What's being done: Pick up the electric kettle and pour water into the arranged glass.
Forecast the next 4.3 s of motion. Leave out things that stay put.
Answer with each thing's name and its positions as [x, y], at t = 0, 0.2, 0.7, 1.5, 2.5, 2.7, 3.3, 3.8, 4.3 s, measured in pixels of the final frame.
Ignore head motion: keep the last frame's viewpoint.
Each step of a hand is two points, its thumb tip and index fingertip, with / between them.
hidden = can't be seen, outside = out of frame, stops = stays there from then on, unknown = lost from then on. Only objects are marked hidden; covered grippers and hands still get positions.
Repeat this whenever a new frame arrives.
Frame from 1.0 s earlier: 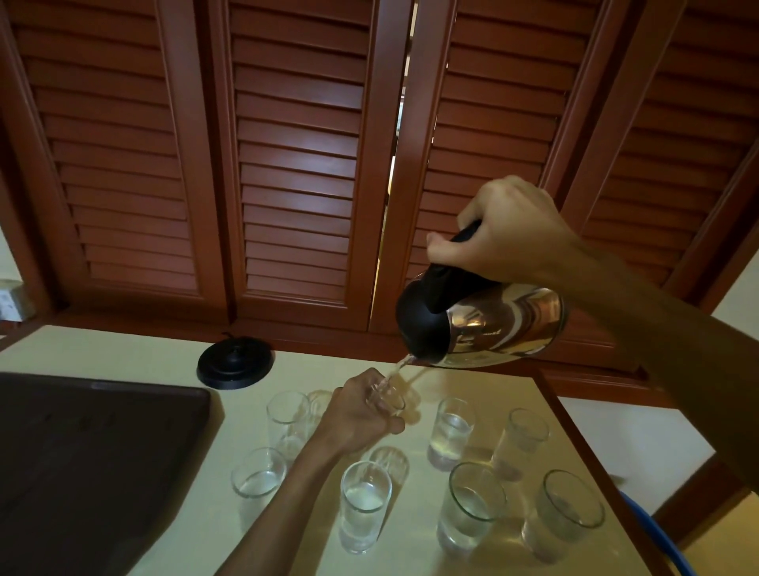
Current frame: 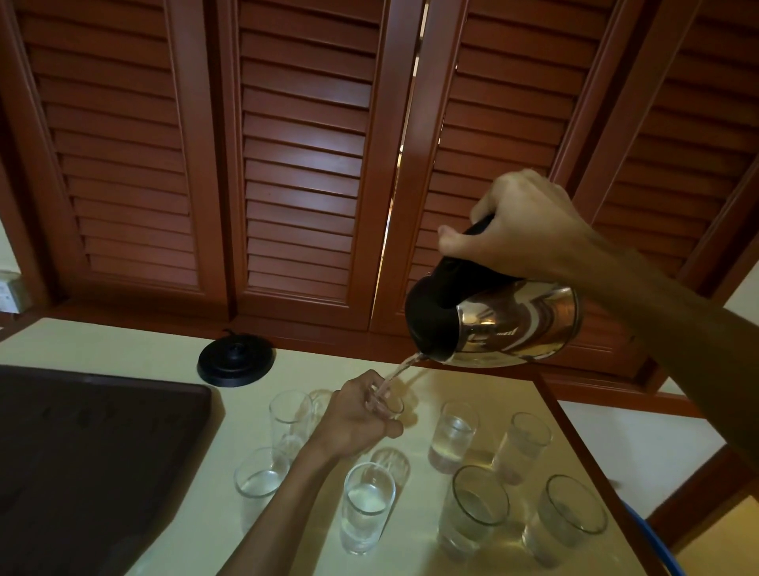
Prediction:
steel electric kettle with black handle: [495, 319] [495, 326] [482, 367] [480, 369] [420, 344] [414, 341] [411, 347] [403, 327] [401, 312]
clear drinking glass: [378, 413] [378, 414] [384, 408] [378, 421] [375, 430] stops
clear drinking glass: [292, 424] [292, 424] [292, 424] [292, 424] [292, 424] [297, 426] [284, 407] [299, 393] [311, 395]
left hand: [395, 431]/[391, 404] [395, 430]/[392, 404] [405, 426]/[401, 393] [399, 451]/[387, 412] [296, 429]/[306, 387] [308, 426]/[321, 403] [295, 429]/[304, 405] [323, 411]/[326, 392] [334, 412]/[336, 394]
right hand: [430, 229]/[479, 249] [430, 235]/[481, 256] [463, 264]/[487, 299] [529, 268]/[544, 304] [483, 246]/[490, 286] [476, 243]/[485, 283] [455, 245]/[464, 278] [378, 243]/[419, 273] [344, 236]/[395, 251]

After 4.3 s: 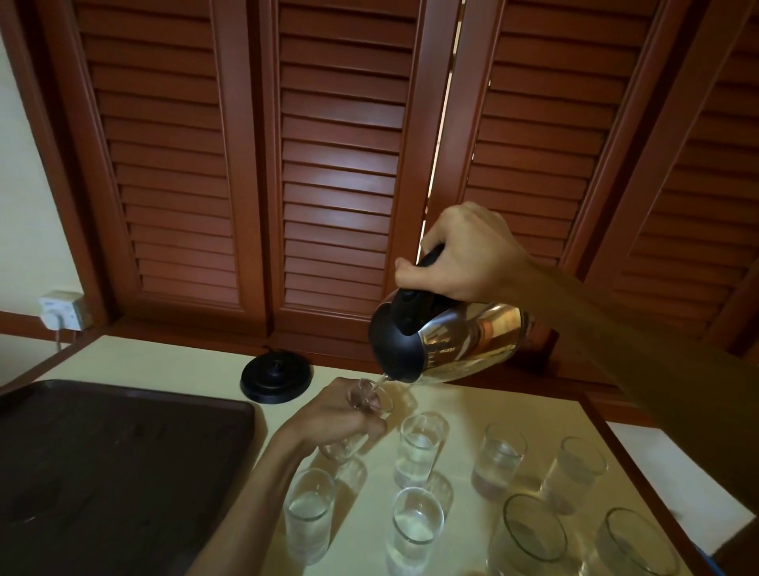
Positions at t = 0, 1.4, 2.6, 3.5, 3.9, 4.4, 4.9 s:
steel electric kettle with black handle: [449, 336] [449, 316] [467, 359] [478, 368] [346, 320] [273, 326] [273, 337]
clear drinking glass: [357, 418] [354, 422] [350, 406] [342, 434] stops
left hand: [379, 435]/[380, 416] [379, 437]/[384, 418] [373, 416]/[372, 389] [356, 463]/[361, 423] [284, 297]/[282, 277] [258, 277]/[258, 295] [255, 295]/[253, 309]
right hand: [393, 262]/[441, 274] [355, 246]/[421, 238] [457, 249]/[485, 287] [563, 288]/[573, 324] [422, 277]/[422, 286] [330, 293]/[328, 302] [332, 308]/[331, 325]

